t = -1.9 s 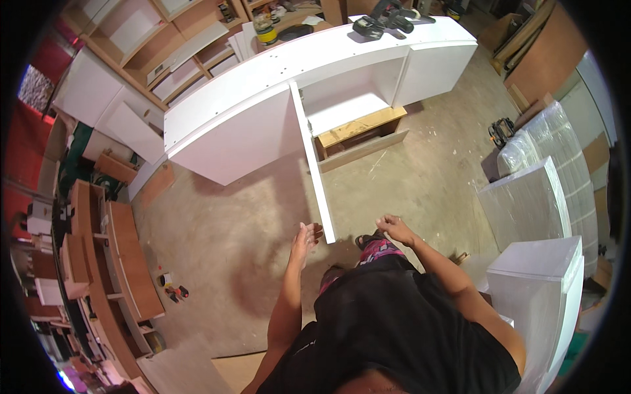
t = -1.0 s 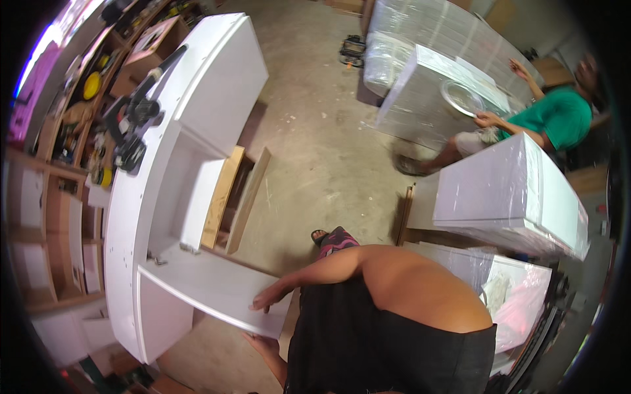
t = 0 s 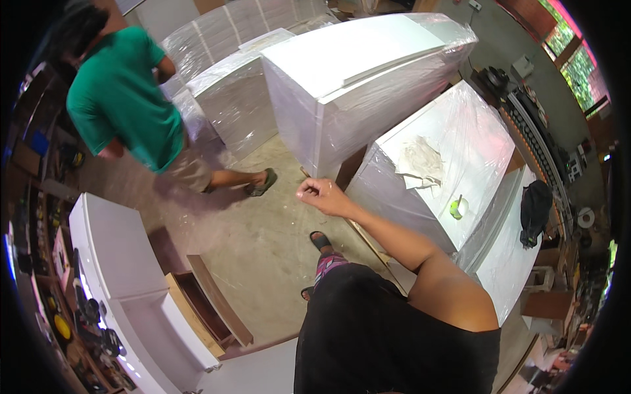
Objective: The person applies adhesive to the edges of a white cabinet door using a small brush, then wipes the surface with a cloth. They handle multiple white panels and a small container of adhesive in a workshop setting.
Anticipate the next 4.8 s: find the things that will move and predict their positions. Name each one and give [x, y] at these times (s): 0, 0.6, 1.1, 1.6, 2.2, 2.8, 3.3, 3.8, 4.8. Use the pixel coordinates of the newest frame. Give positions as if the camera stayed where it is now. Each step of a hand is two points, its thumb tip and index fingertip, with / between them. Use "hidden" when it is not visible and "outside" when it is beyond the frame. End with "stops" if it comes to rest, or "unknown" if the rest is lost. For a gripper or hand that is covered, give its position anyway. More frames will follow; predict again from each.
off-white wiping cloth: [422, 160] [417, 156] [435, 113] [302, 106] [317, 53] [273, 38] [235, 36] [246, 34] [371, 118]
white rectangular door panel: [363, 49] [363, 49] [363, 49] [363, 49] [359, 66] [371, 44] [336, 83] [321, 89] [316, 89]
left hand: [268, 321]/[275, 318] [273, 299]/[278, 301] [272, 134]/[272, 131] [262, 112]/[284, 103] [292, 52]/[311, 52] [248, 44]/[263, 36] [216, 27]/[231, 30] [232, 23]/[243, 27] [370, 114]/[383, 94]
right hand: [300, 198]/[302, 196] [418, 160]/[421, 160] [457, 131]/[441, 116] [406, 43]/[403, 47] [413, 28]/[428, 36] [458, 38]/[450, 47] [445, 140]/[431, 130] [414, 160]/[403, 147] [414, 160]/[384, 136]

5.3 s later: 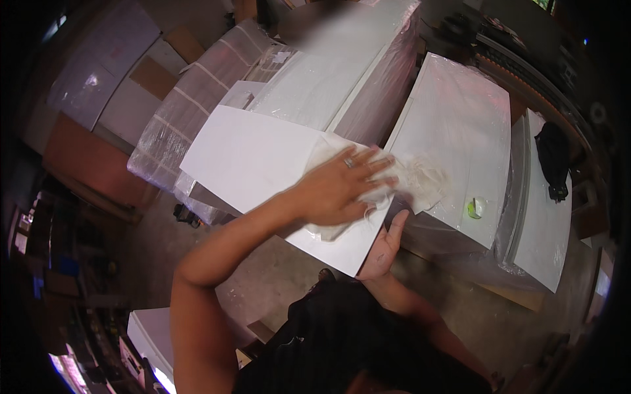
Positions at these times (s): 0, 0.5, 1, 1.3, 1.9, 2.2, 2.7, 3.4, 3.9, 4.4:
off-white wiping cloth: [345, 187] [363, 176] [377, 156] [360, 181] [350, 203] [366, 164] [378, 139] [335, 160] [199, 137] [208, 154]
left hand: [370, 203]/[390, 174] [384, 195]/[406, 172] [401, 130]/[394, 131] [396, 163]/[389, 158] [371, 213]/[390, 175] [383, 172]/[399, 141] [387, 119]/[389, 103] [347, 172]/[351, 146] [234, 123]/[232, 119] [239, 142]/[231, 127]
right hand: [405, 212]/[364, 185] [407, 213]/[357, 184] [389, 213]/[348, 192] [388, 206]/[353, 183] [404, 198]/[359, 170] [405, 197]/[355, 167] [400, 196]/[348, 167] [402, 192]/[362, 166] [374, 190]/[348, 177] [395, 195]/[370, 180]

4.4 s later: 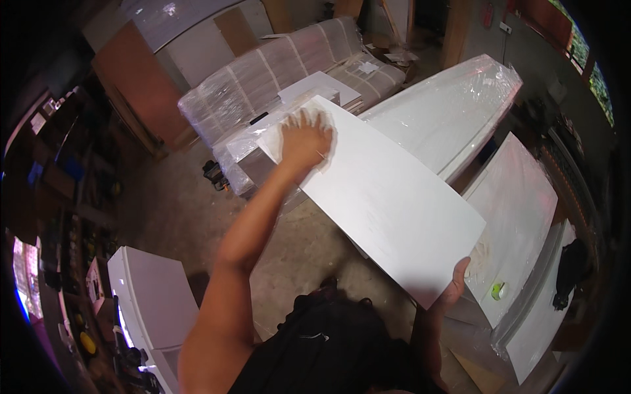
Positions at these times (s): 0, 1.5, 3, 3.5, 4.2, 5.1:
off-white wiping cloth: [302, 138] [277, 153] [317, 157] [286, 148] [348, 202] [291, 168]
white rectangular door panel: [380, 199] [385, 184] [375, 190] [383, 196] stops
left hand: [343, 143]/[337, 123] [287, 151]/[274, 141] [318, 181]/[331, 156] [298, 182]/[312, 156] [323, 192]/[323, 172] [286, 167]/[287, 168]
right hand: [465, 263]/[449, 240] [481, 266]/[461, 241] [476, 264]/[460, 240] [470, 258]/[455, 233] [465, 254]/[450, 229] [462, 258]/[444, 238]

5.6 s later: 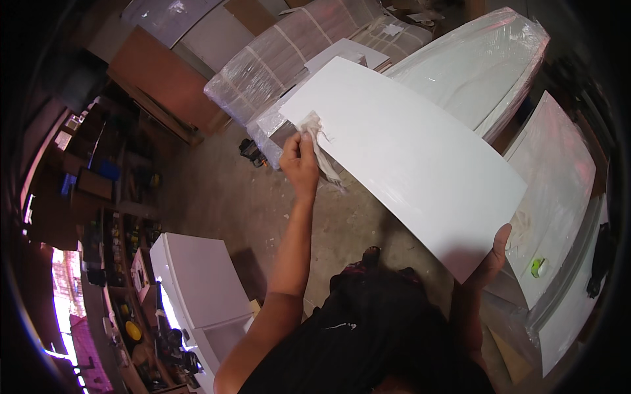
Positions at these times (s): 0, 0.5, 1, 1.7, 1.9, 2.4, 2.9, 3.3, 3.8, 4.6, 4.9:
off-white wiping cloth: [315, 140] [324, 141] [334, 154] [406, 186] [453, 236] [442, 213] [315, 105] [438, 140] [338, 83] [345, 82] [340, 80]
white rectangular door panel: [409, 160] [409, 160] [411, 159] [428, 166] [432, 168] [441, 169] [422, 171] [411, 159] [412, 157] [413, 153] [409, 150]
left hand: [314, 143]/[317, 144] [327, 151]/[326, 158] [328, 146]/[325, 154] [414, 229]/[428, 201] [449, 275]/[466, 244] [436, 254]/[458, 230] [345, 100]/[334, 84] [447, 156]/[454, 127] [367, 77]/[347, 61] [361, 73]/[359, 70] [357, 70]/[355, 67]
right hand: [504, 230]/[486, 206] [504, 230]/[486, 205] [506, 231]/[487, 205] [509, 219]/[488, 187] [505, 217]/[484, 189] [507, 211]/[483, 184] [500, 209]/[480, 185] [509, 219]/[496, 191] [498, 216]/[482, 196] [511, 225]/[495, 201] [512, 227]/[497, 201]

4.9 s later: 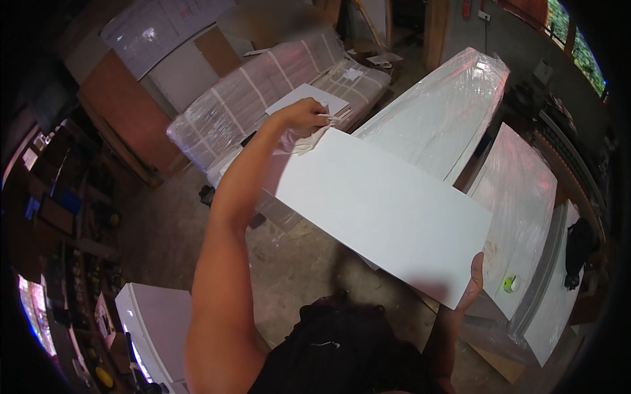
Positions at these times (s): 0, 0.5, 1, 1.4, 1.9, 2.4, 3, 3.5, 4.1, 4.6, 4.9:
off-white wiping cloth: [310, 135] [305, 140] [355, 175] [331, 219] [259, 159] [247, 126] [282, 123] [301, 108] [354, 149] [426, 222] [448, 222]
white rectangular door panel: [381, 205] [380, 204] [384, 214] [381, 214] [376, 203] [368, 135] [371, 204] [383, 201] [387, 211] [392, 215] [387, 210]
left hand: [327, 125]/[324, 121] [330, 137]/[325, 118] [383, 186]/[378, 158] [329, 234]/[356, 221] [264, 138]/[274, 149] [235, 104]/[252, 98] [278, 121]/[292, 121] [296, 107]/[298, 100] [375, 158]/[371, 131] [428, 224]/[437, 193] [462, 232]/[472, 205]
right hand: [482, 259]/[466, 240] [483, 257]/[467, 237] [479, 253]/[461, 232] [473, 248]/[458, 230] [484, 248]/[475, 236] [557, 262]/[548, 225] [512, 272]/[498, 234] [484, 250]/[484, 225] [483, 266]/[463, 237] [483, 269]/[458, 235] [489, 268]/[464, 234]

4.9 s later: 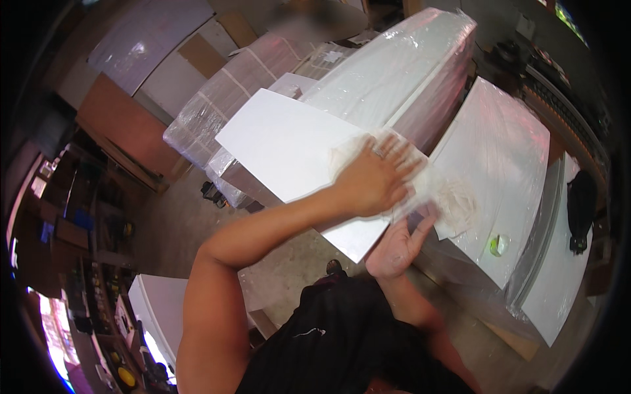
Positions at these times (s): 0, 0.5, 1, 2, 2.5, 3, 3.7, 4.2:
off-white wiping cloth: [380, 169] [317, 128] [338, 188] [239, 134] [235, 135] [241, 144] [239, 138] [237, 137]
white rectangular door panel: [315, 165] [319, 167] [315, 156] [316, 150] [337, 145] [268, 137] stops
left hand: [398, 180]/[409, 150] [333, 120]/[327, 100] [346, 184]/[348, 151] [235, 138]/[229, 131] [222, 130]/[227, 124] [235, 137]/[235, 130] [233, 134]/[238, 129] [232, 133]/[235, 128]
right hand: [437, 218]/[403, 182] [396, 209]/[382, 189] [404, 208]/[383, 196] [409, 206]/[384, 188] [440, 212]/[430, 194] [269, 134]/[276, 118] [254, 140]/[265, 123] [254, 144]/[264, 123]

